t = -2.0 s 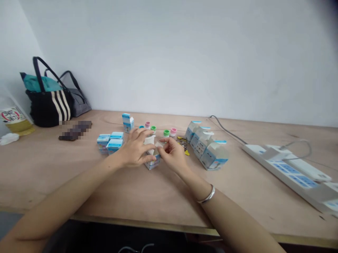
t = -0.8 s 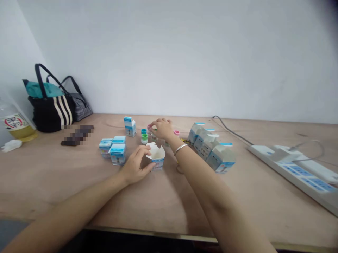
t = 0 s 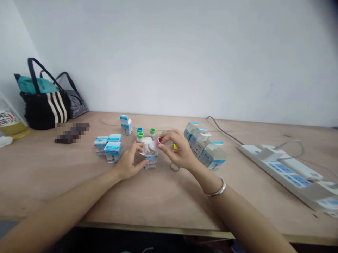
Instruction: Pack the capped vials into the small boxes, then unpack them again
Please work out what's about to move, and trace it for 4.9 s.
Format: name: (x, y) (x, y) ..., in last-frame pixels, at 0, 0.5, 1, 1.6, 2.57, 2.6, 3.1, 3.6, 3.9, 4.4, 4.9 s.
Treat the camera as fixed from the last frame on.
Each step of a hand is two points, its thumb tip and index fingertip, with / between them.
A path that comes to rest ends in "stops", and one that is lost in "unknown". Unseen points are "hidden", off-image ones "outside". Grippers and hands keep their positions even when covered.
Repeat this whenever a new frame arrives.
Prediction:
small blue and white box: (151, 158) (151, 158) (151, 158) (151, 159) (151, 158) (151, 158) (151, 159) (150, 159) (151, 158) (138, 152) (126, 146)
pink-capped vial: (155, 144) (150, 152) (149, 152) (149, 152) hidden hidden hidden hidden hidden hidden hidden
key ring with yellow tag: (175, 167) (175, 167) (174, 165) (155, 148) hidden hidden hidden hidden hidden hidden hidden
left hand: (146, 160)/(142, 151) (146, 160)/(145, 151) (147, 160)/(150, 153) (147, 160)/(150, 153) (148, 158)/(147, 149) (148, 158)/(148, 150) (148, 159)/(146, 152) (147, 159)/(150, 152) (146, 158)/(149, 153) (143, 153)/(144, 150) (135, 146)/(134, 138)
right hand: (160, 145)/(164, 145) (156, 148)/(151, 141) (176, 167)/(178, 171) (157, 149)/(158, 152) (155, 150)/(152, 145) (155, 150)/(151, 145) (155, 153)/(157, 151) (156, 156)/(152, 156) (155, 164)/(153, 155) (132, 153)/(133, 151) (131, 122)/(128, 120)

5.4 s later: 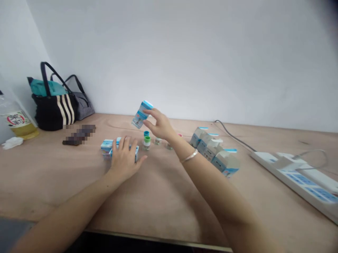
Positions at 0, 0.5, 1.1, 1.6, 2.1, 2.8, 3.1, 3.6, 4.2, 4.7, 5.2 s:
small blue and white box: (142, 116) (160, 149) (159, 155) (161, 167) stops
green-capped vial: (170, 145) (170, 145) (170, 145) (170, 145) (170, 145) (175, 140) (167, 155) (158, 162) stops
key ring with yellow tag: hidden hidden hidden hidden hidden hidden hidden hidden (181, 146) (165, 153) (164, 162)
left hand: (145, 154)/(140, 138) (155, 164)/(151, 159) (159, 162)/(150, 143) (158, 160)/(156, 144) (156, 167)/(157, 161) (155, 168)/(153, 159) (155, 167)/(152, 158) (155, 169)/(158, 158) (156, 170)/(158, 162) (156, 170)/(158, 163) (156, 170)/(156, 156)
right hand: (144, 119)/(142, 111) (168, 150)/(159, 146) (165, 150)/(164, 140) (163, 151)/(162, 152) (168, 154)/(165, 152) (177, 141)/(178, 140) (168, 157)/(172, 154) (167, 152)/(162, 149) (180, 142)/(180, 144) (167, 150)/(171, 155) (169, 150)/(173, 147)

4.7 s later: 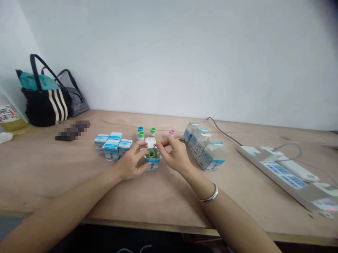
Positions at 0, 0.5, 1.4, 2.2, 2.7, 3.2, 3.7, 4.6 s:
small blue and white box: (152, 160) (152, 160) (151, 160) (153, 160) (144, 140) (128, 130) (127, 134) (127, 134)
green-capped vial: (141, 136) (141, 136) (141, 136) (141, 136) (139, 136) (136, 135) (135, 135) (152, 140)
key ring with yellow tag: (157, 145) (156, 154) hidden hidden hidden hidden hidden hidden
left hand: (148, 162)/(150, 155) (149, 163)/(148, 149) (151, 161)/(146, 155) (142, 157)/(144, 149) (127, 154)/(127, 139) (127, 154)/(126, 140) (124, 153)/(124, 136) (124, 152)/(127, 133)
right hand: (159, 143)/(163, 148) (161, 143)/(165, 140) (154, 155)/(152, 149) (154, 167)/(153, 156) (145, 144)/(147, 138) (132, 135)/(129, 128) (137, 132)/(131, 131) (158, 138)/(160, 133)

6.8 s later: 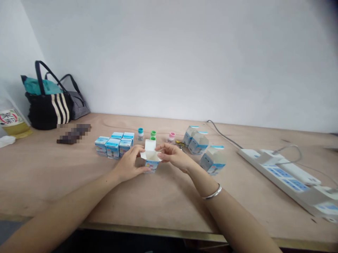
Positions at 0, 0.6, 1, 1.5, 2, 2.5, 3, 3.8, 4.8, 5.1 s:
pink-capped vial: (171, 138) (172, 137) (168, 132) (154, 154) (150, 159) stops
key ring with yellow tag: (176, 148) (176, 148) (176, 148) (175, 149) (175, 149) (169, 152) (173, 142) (156, 150) (156, 160) (157, 161)
left hand: (149, 168)/(146, 152) (148, 167)/(148, 156) (149, 167)/(147, 151) (149, 168)/(146, 149) (150, 167)/(152, 156) (149, 167)/(152, 157) (149, 167)/(152, 157) (148, 167)/(153, 156) (148, 167)/(152, 154) (149, 165)/(144, 153)
right hand: (157, 154)/(156, 151) (171, 139)/(171, 133) (172, 133)/(172, 131) (155, 155)/(156, 150) (177, 145)/(176, 147) (170, 152)/(169, 152) (169, 141)/(169, 137) (153, 152)/(153, 148) (156, 148)/(159, 147) (158, 150)/(157, 148)

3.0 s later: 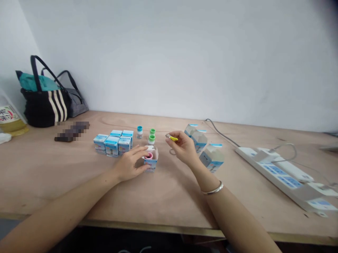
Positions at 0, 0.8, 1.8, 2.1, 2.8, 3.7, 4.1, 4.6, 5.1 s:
small blue and white box: (151, 162) (150, 162) (150, 163) (151, 162) (153, 163) (153, 163) (139, 149) (136, 146) (136, 142)
small blue and white box: (199, 141) (199, 141) (199, 141) (199, 141) (199, 141) (199, 141) (199, 141) (199, 141) (163, 139)
key ring with yellow tag: (172, 140) (155, 147) (154, 158) (156, 159) (156, 159) hidden hidden hidden hidden
left hand: (148, 165)/(151, 155) (147, 165)/(151, 153) (147, 165)/(151, 151) (148, 163)/(143, 151) (149, 164)/(150, 156) (149, 164)/(152, 156) (137, 151)/(140, 146) (135, 150)/(140, 142) (145, 161)/(151, 146)
right hand: (168, 139)/(168, 135) (151, 149)/(152, 146) (155, 146)/(158, 145) (156, 147)/(156, 145) (154, 152)/(155, 151) (153, 169)/(155, 158) (153, 152)/(147, 144) (186, 142)/(184, 141) (156, 149)/(149, 145)

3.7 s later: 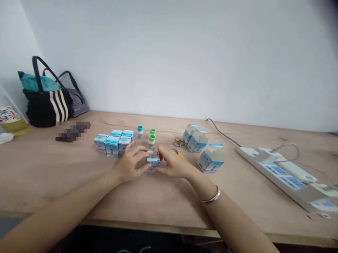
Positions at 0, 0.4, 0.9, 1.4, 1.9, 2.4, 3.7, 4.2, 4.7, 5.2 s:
small blue and white box: (153, 163) (139, 149) (136, 146) (136, 142) stops
small blue and white box: (198, 141) (198, 141) (199, 141) (162, 139) (147, 149) (151, 158) (154, 163) stops
green-capped vial: (152, 141) (152, 141) (152, 141) (152, 141) (152, 141) (154, 139) (159, 147) (151, 154) stops
key ring with yellow tag: (179, 154) (179, 154) (179, 154) (179, 154) (179, 154) hidden hidden hidden (176, 152) (172, 140)
left hand: (149, 164)/(152, 155) (138, 151)/(141, 146) (135, 150)/(140, 142) (145, 161)/(151, 146) (145, 158)/(148, 149) (146, 162)/(146, 150) (147, 165)/(146, 159) (147, 164)/(148, 159) (148, 164)/(152, 157) (146, 163)/(152, 157)
right hand: (154, 168)/(155, 158) (153, 152)/(147, 144) (186, 142)/(184, 141) (156, 149)/(149, 145) (151, 154)/(144, 148) (158, 143)/(155, 135) (163, 146)/(166, 146) (153, 157)/(153, 156) (174, 149)/(178, 147) (170, 139)/(170, 140)

